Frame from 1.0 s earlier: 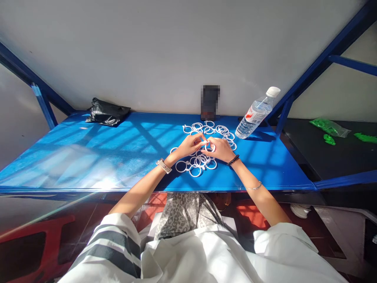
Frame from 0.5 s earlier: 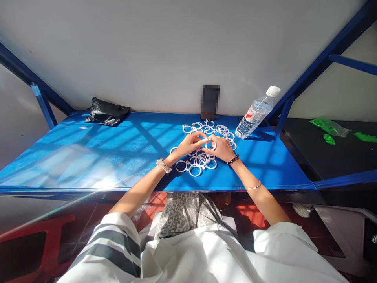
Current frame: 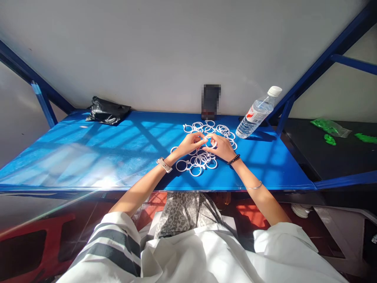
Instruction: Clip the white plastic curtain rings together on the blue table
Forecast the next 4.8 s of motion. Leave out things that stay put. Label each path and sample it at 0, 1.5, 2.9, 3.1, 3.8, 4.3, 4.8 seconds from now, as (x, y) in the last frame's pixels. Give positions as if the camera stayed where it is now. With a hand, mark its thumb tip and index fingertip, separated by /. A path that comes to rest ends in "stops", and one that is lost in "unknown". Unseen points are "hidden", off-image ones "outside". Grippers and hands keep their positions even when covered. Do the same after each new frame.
white plastic curtain ring: (210, 143) (209, 157) (204, 177) stops
left hand: (210, 140)/(205, 142) (205, 157)/(204, 155) (204, 176)/(203, 170) (202, 175)/(203, 168) (201, 176)/(202, 167) stops
right hand: (203, 147)/(206, 138) (213, 150)/(210, 152) (207, 174)/(208, 171) (207, 174)/(208, 171) (207, 174)/(206, 169) stops

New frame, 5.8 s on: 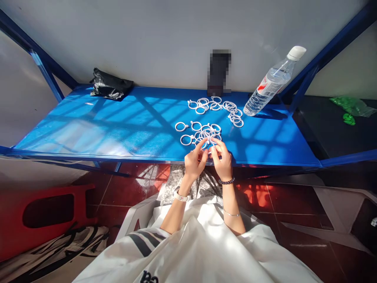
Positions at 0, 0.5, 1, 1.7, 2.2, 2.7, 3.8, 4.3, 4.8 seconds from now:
white plastic curtain ring: (208, 148) (209, 149) (212, 154) (212, 156) (210, 155) (210, 155) (209, 156) hidden hidden
left hand: (206, 150)/(206, 139) (207, 151)/(207, 140) (212, 147)/(210, 149) (211, 149)/(207, 152) (209, 150)/(208, 151) (209, 151)/(209, 153) (211, 154)/(210, 155) stops
right hand: (212, 148)/(210, 140) (212, 148)/(209, 140) (215, 148)/(212, 147) (213, 152)/(209, 151) (210, 151)/(207, 148) (208, 154)/(205, 152) (210, 151)/(209, 161) stops

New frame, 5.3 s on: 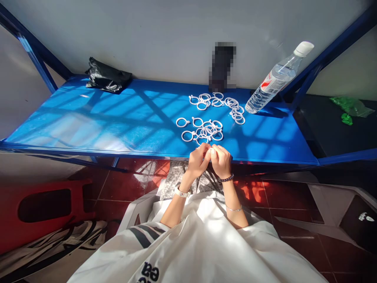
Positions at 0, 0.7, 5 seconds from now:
left hand: (211, 150)/(211, 152) (207, 146)/(207, 148) (184, 143)/(185, 134)
right hand: (212, 148)/(212, 158) (213, 147)/(209, 147) (212, 147)/(208, 149)

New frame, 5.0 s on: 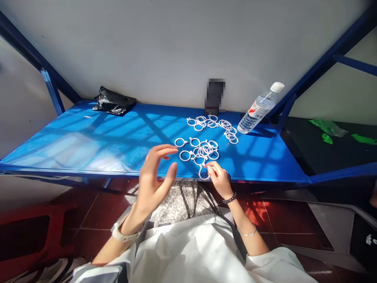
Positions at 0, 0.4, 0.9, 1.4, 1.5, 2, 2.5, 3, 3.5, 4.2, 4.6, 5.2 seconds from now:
left hand: (183, 164)/(185, 155) (200, 180)/(204, 166) (201, 181)/(205, 166) (201, 179)/(204, 165) (201, 179)/(204, 165) (200, 178)/(202, 161) stops
right hand: (209, 166)/(206, 168) (208, 168)/(206, 166) (209, 169)/(203, 163) (204, 177)/(202, 160) (203, 179)/(202, 160) (202, 176)/(202, 160) stops

